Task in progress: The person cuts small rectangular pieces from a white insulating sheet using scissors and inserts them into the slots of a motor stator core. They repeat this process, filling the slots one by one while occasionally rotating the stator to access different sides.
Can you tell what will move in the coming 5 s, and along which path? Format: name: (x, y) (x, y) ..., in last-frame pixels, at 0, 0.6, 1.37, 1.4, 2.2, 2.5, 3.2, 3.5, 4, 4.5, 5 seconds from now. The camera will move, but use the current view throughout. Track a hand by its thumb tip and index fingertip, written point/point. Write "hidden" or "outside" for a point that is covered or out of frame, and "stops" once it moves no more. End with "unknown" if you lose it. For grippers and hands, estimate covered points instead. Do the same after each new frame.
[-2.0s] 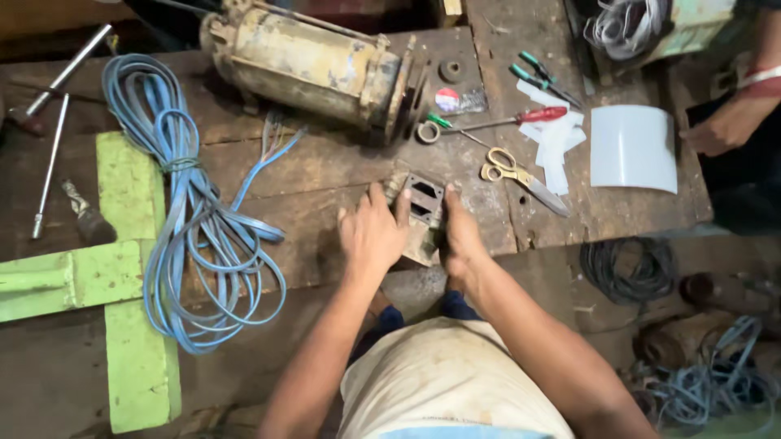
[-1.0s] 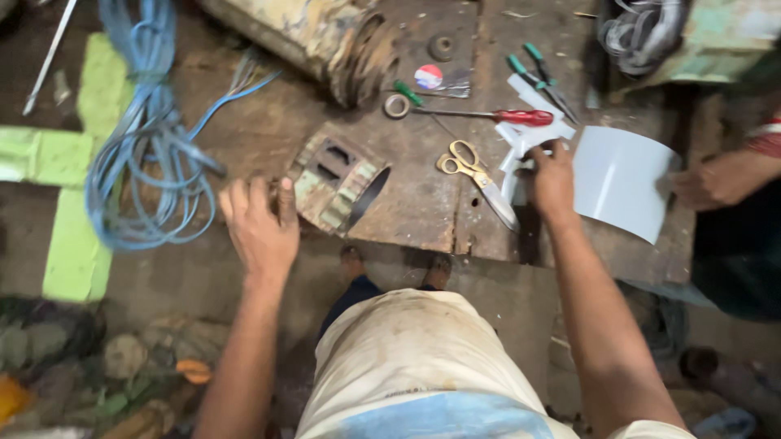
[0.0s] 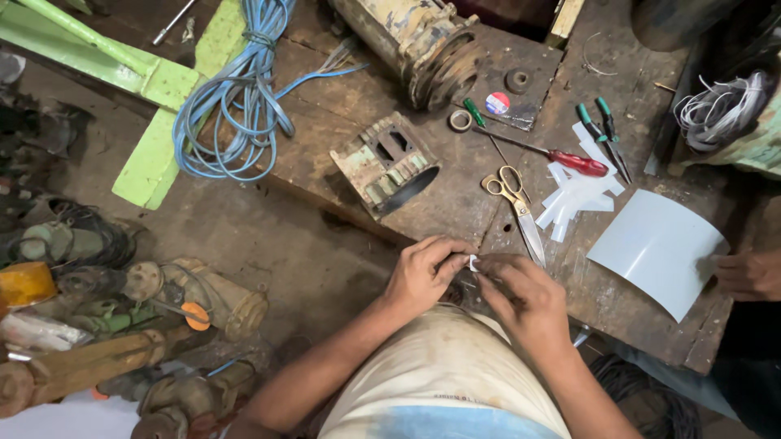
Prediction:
gold-handled scissors: (517, 206) (517, 206) (517, 206) (517, 206) (517, 206) (517, 206) (517, 206) (517, 206) (513, 201) (484, 225) (484, 227)
small white insulating strip: (472, 262) (449, 245) (441, 265) (439, 267) (421, 266) (421, 260) (442, 253) (451, 262) (452, 233) (453, 212) (454, 214)
left hand: (464, 256)/(469, 247) (441, 239)/(447, 233) (436, 263)/(439, 253) (435, 264)/(439, 254) (415, 273)/(421, 250) (412, 260)/(414, 252) (432, 251)/(432, 244) (440, 258)/(436, 252) (469, 215)/(473, 209) (457, 246)/(468, 223) (457, 247)/(467, 225)
right hand: (482, 282)/(483, 266) (462, 259)/(463, 247) (459, 269)/(459, 257) (457, 270)/(458, 258) (443, 271)/(454, 263) (430, 274)/(434, 261) (445, 263)/(452, 257) (456, 269)/(461, 264) (503, 202)/(526, 180) (478, 228)/(486, 213) (486, 226)/(484, 211)

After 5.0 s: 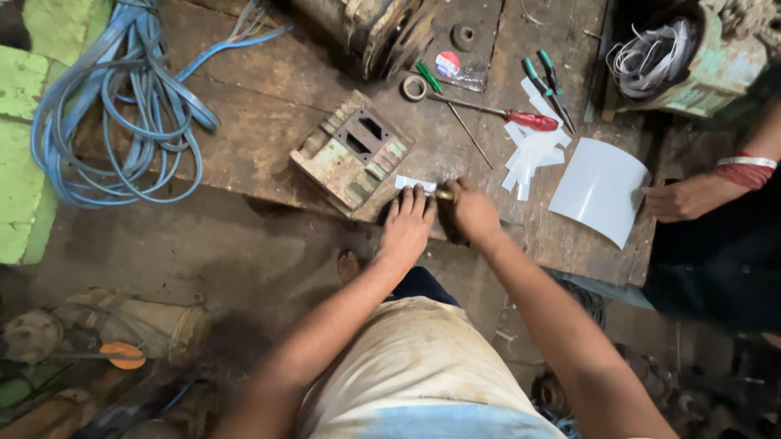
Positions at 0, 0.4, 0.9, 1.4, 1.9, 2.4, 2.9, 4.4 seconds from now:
gold-handled scissors: (449, 194) (472, 191) (495, 219) (464, 181) (453, 172) (465, 186) (473, 165) (473, 168)
small white insulating strip: (415, 185) (433, 197) (462, 216) (410, 172) (418, 174) (416, 172) hidden (379, 187)
left hand: (424, 219)/(430, 194) (431, 211)/(450, 198) (457, 210)/(452, 201) (440, 187)/(439, 178) (426, 205)/(436, 176) (430, 199)/(431, 188) (436, 175)/(441, 161) (315, 108)/(300, 105)
right hand: (450, 193)/(444, 178) (453, 180)/(450, 195) (465, 208)/(465, 204) (454, 176)/(466, 163) (437, 172)/(441, 159) (450, 176)/(444, 159) (462, 177)/(475, 154) (370, 194)/(379, 178)

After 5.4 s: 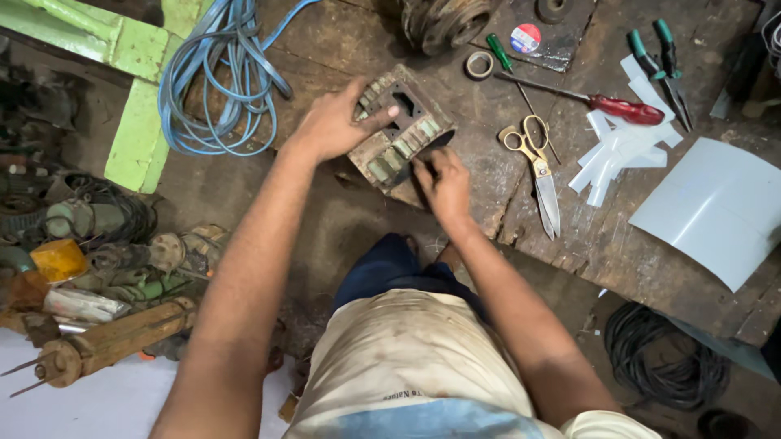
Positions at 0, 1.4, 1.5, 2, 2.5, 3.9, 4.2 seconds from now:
finned metal motor stator housing: (398, 128) (450, 151) (455, 153) (439, 148) (432, 160) (390, 135) (390, 135)
small white insulating strip: hidden (392, 165) (392, 165) (392, 165) hidden (533, 268) (515, 277)
left hand: (399, 113)/(367, 73) (399, 162)/(397, 161) (404, 161)/(403, 161) (402, 163)/(402, 157) (390, 146)/(398, 135) (524, 253)/(521, 240) (502, 257)/(504, 244)
right hand: (417, 164)/(424, 158) (537, 156)/(523, 160) (539, 159)/(524, 166) (499, 176)/(505, 157) (486, 195)/(486, 196) (549, 259)/(558, 244) (522, 278)/(526, 262)

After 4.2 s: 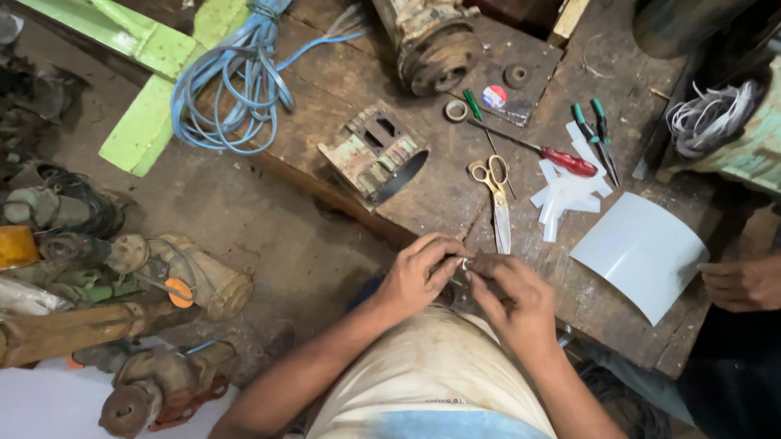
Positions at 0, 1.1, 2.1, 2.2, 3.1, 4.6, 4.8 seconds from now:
gold-handled scissors: (498, 198) (498, 198) (498, 198) (498, 198) (498, 198) (495, 209) (496, 228)
small white insulating strip: (464, 262) (412, 242) (375, 242) (381, 243) hidden hidden (450, 216)
left hand: (458, 260)/(460, 250) (433, 242)/(432, 232) (408, 239)/(412, 231) (412, 240)/(416, 234) (464, 205)/(467, 200) (456, 224)/(474, 215) (455, 250)/(459, 240)
right hand: (472, 278)/(476, 264) (454, 251)/(457, 245) (421, 258)/(429, 249) (426, 260)/(433, 253) (478, 216)/(491, 196) (479, 203)/(486, 207) (467, 220)/(468, 222)

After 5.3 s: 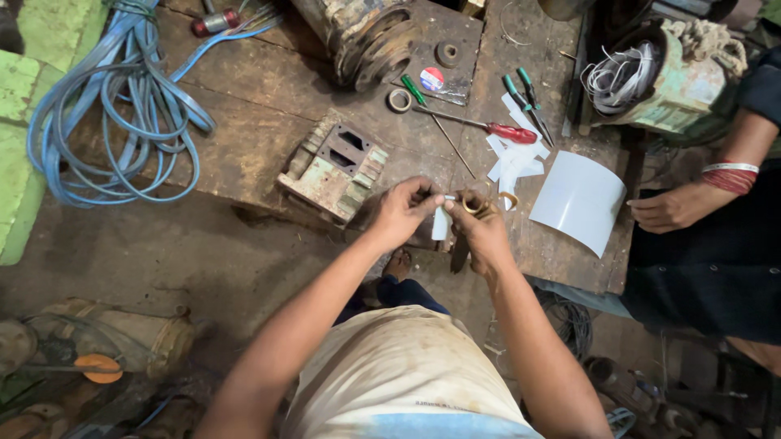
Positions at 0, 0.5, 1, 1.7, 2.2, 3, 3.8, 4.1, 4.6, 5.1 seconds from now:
gold-handled scissors: (481, 210) (436, 201) (435, 197) (457, 186) stops
small white insulating strip: (442, 219) (399, 189) (401, 190) (404, 211) (408, 230) (370, 194) (373, 194) hidden hidden hidden
left hand: (441, 201)/(436, 196) (413, 221)/(417, 199) (411, 225)/(417, 200) (412, 199)/(414, 184) (394, 233)/(392, 229) (337, 256)/(337, 247) (327, 266)/(329, 258) (309, 246)/(309, 243) (253, 176)/(253, 163) (281, 140)/(283, 137)
right hand: (448, 205)/(451, 201) (430, 202)/(435, 188) (426, 196)/(427, 186) (440, 200)/(440, 194) (416, 234)/(413, 218) (364, 196)/(368, 187) (371, 204)/(377, 191) (360, 197)/(367, 189) (359, 194)/(363, 190) (356, 214)/(350, 195)

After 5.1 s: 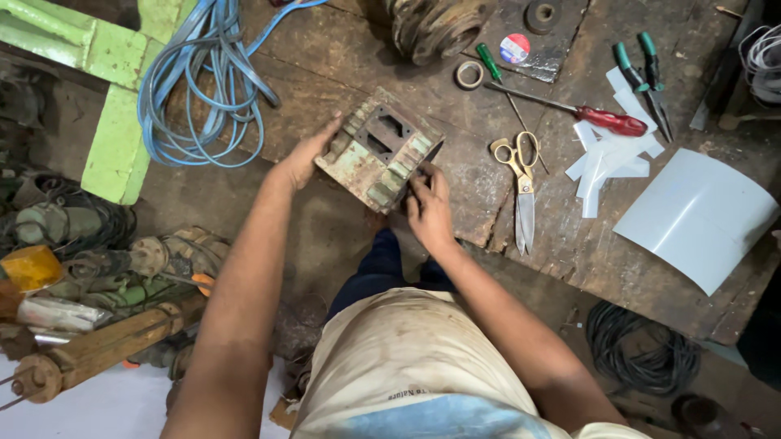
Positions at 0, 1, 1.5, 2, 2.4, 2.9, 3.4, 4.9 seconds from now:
small white insulating strip: hidden (555, 254) (500, 249) (465, 258) (471, 249) (450, 251) (446, 247) (455, 264)
left hand: (340, 113)/(349, 108) (380, 245)/(385, 244) (483, 262)/(483, 234) (458, 250)/(457, 241) (475, 240)/(477, 231) (449, 246)/(444, 238) (433, 254)/(436, 220) (464, 242)/(461, 239)
right hand: (411, 196)/(407, 174) (555, 282)/(558, 262) (500, 249)/(511, 232) (477, 268)/(478, 255) (490, 240)/(494, 233) (465, 249)/(468, 241) (463, 250)/(471, 235) (474, 251)/(479, 244)

